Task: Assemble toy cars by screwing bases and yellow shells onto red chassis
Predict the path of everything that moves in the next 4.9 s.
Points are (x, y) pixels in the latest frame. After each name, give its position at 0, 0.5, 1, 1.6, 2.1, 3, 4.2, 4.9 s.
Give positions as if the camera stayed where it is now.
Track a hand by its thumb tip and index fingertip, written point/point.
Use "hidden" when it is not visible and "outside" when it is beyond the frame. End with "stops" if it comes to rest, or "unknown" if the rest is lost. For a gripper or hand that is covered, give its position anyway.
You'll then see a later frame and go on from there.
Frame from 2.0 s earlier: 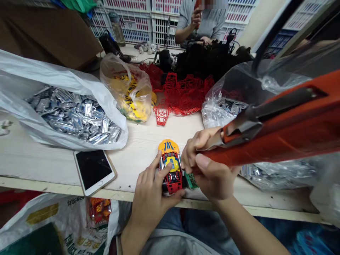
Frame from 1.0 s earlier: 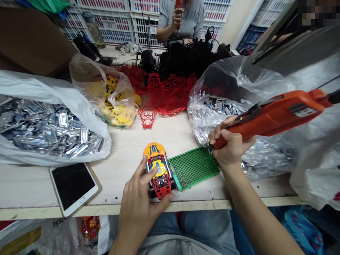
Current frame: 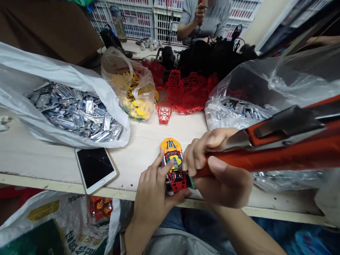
yellow and red toy car: (174, 166) (173, 167) (174, 167) (165, 170) (136, 201) (84, 223) hidden hidden
orange electric screwdriver: (276, 142) (262, 107) (304, 120) (306, 108) stops
black toy car base: hidden hidden hidden hidden hidden (146, 167) (153, 126) (181, 105)
red lattice chassis frame: (164, 114) (164, 114) (164, 114) (164, 114) (164, 114) (164, 114) (168, 113) (213, 116)
left hand: (187, 187)/(173, 162) (188, 186)/(172, 163) (189, 185)/(157, 152) (156, 190)/(145, 163) (102, 248)/(108, 195) (80, 215)/(84, 209) (157, 128)/(143, 121) (193, 109)/(179, 105)
right hand: (202, 154)/(216, 149) (174, 156)/(181, 148) (265, 139)/(276, 119) (177, 180)/(190, 144) (138, 231)/(141, 174) (142, 175)/(156, 138) (173, 116)/(169, 119) (231, 112)/(214, 118)

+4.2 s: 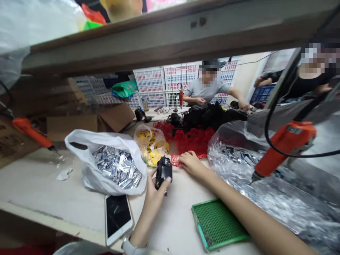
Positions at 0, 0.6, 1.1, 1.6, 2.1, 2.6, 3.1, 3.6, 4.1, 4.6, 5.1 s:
black toy car base: (164, 174) (184, 155) (186, 162) (189, 168) (191, 169) (190, 169) (188, 175) (185, 181) (190, 176) (189, 167) (196, 170)
red lattice chassis frame: (176, 161) (207, 163) (205, 166) (203, 169) (201, 167) (207, 166) (199, 178) (196, 180) (199, 179) (201, 166) (198, 167)
left hand: (166, 175)/(156, 169) (193, 158)/(183, 155) (210, 135)/(207, 132) (198, 166)/(183, 160) (187, 161)/(184, 160) (182, 160)/(185, 159) unknown
right hand: (180, 163)/(177, 165) (217, 161)/(211, 165) unknown

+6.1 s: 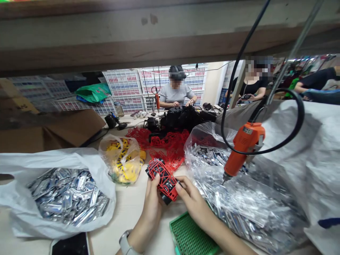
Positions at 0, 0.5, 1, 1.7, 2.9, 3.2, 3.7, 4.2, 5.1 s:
black toy car base: (162, 182) (161, 183) (160, 182) (160, 181) (157, 184) (158, 184) (159, 184) (171, 186) (166, 182)
red lattice chassis frame: (163, 180) (162, 180) (160, 180) (160, 180) (158, 183) (159, 183) (159, 183) (171, 185) (166, 181)
left hand: (159, 172)/(161, 170) (160, 171)/(163, 171) (158, 172)/(158, 168) (151, 169)/(157, 168) (157, 176)/(161, 177) (157, 174)/(157, 172) (160, 174)/(159, 173) (174, 183)/(166, 169) (168, 177)/(162, 166)
right hand: (176, 183)/(170, 181) (175, 185)/(171, 180) (173, 190)/(169, 178) (165, 202)/(168, 174) (175, 193)/(167, 184) (173, 194)/(167, 183) (173, 197)/(168, 183) (182, 181)/(177, 176) (194, 152)/(195, 152)

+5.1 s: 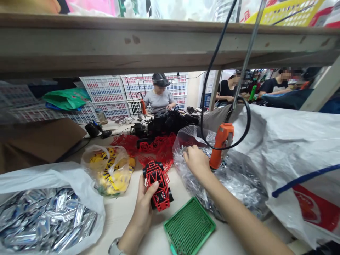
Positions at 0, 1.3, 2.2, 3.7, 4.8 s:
black toy car base: (157, 186) (157, 184) (149, 186) (152, 188) (157, 206)
red lattice chassis frame: (157, 185) (157, 184) (149, 185) (149, 187) (148, 206)
silver side panel: hidden (188, 150) (157, 180) (162, 178) (157, 207)
left hand: (159, 180)/(152, 171) (155, 178)/(151, 169) (152, 178)/(142, 172) (156, 184)/(142, 177) (159, 200)/(157, 194)
right hand: (182, 153)/(182, 154) (191, 152)/(193, 157) (163, 185)/(165, 197) (170, 185)/(164, 176) unknown

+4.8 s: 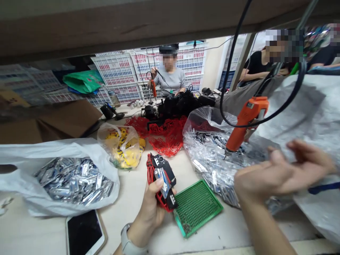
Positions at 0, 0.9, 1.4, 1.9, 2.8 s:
orange electric screwdriver: (245, 124) (240, 163) (240, 162) (241, 173) (207, 173)
black toy car base: (164, 182) (155, 229) (162, 222) (163, 220) (163, 220)
red lattice chassis frame: (155, 181) (146, 225) (154, 223) (154, 221) (155, 220)
silver side panel: (163, 183) (150, 229) (159, 222) (160, 219) (162, 216)
left hand: (165, 178)/(164, 171) (153, 210)/(143, 191) (160, 202)/(148, 189) (162, 201)/(146, 191) (162, 201)/(149, 193)

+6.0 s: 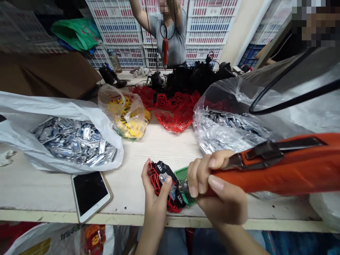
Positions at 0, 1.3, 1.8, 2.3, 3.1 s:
orange electric screwdriver: (279, 164) (292, 98) stops
black toy car base: hidden hidden (128, 193) (163, 176) (159, 173)
red lattice chassis frame: hidden hidden (117, 191) (153, 174) (159, 172)
silver side panel: hidden hidden (142, 160) (178, 185) (181, 180)
right hand: (208, 172)/(215, 168) (110, 154)/(108, 154) (137, 158)/(130, 175) (178, 190)/(175, 168) (182, 190)/(178, 176)

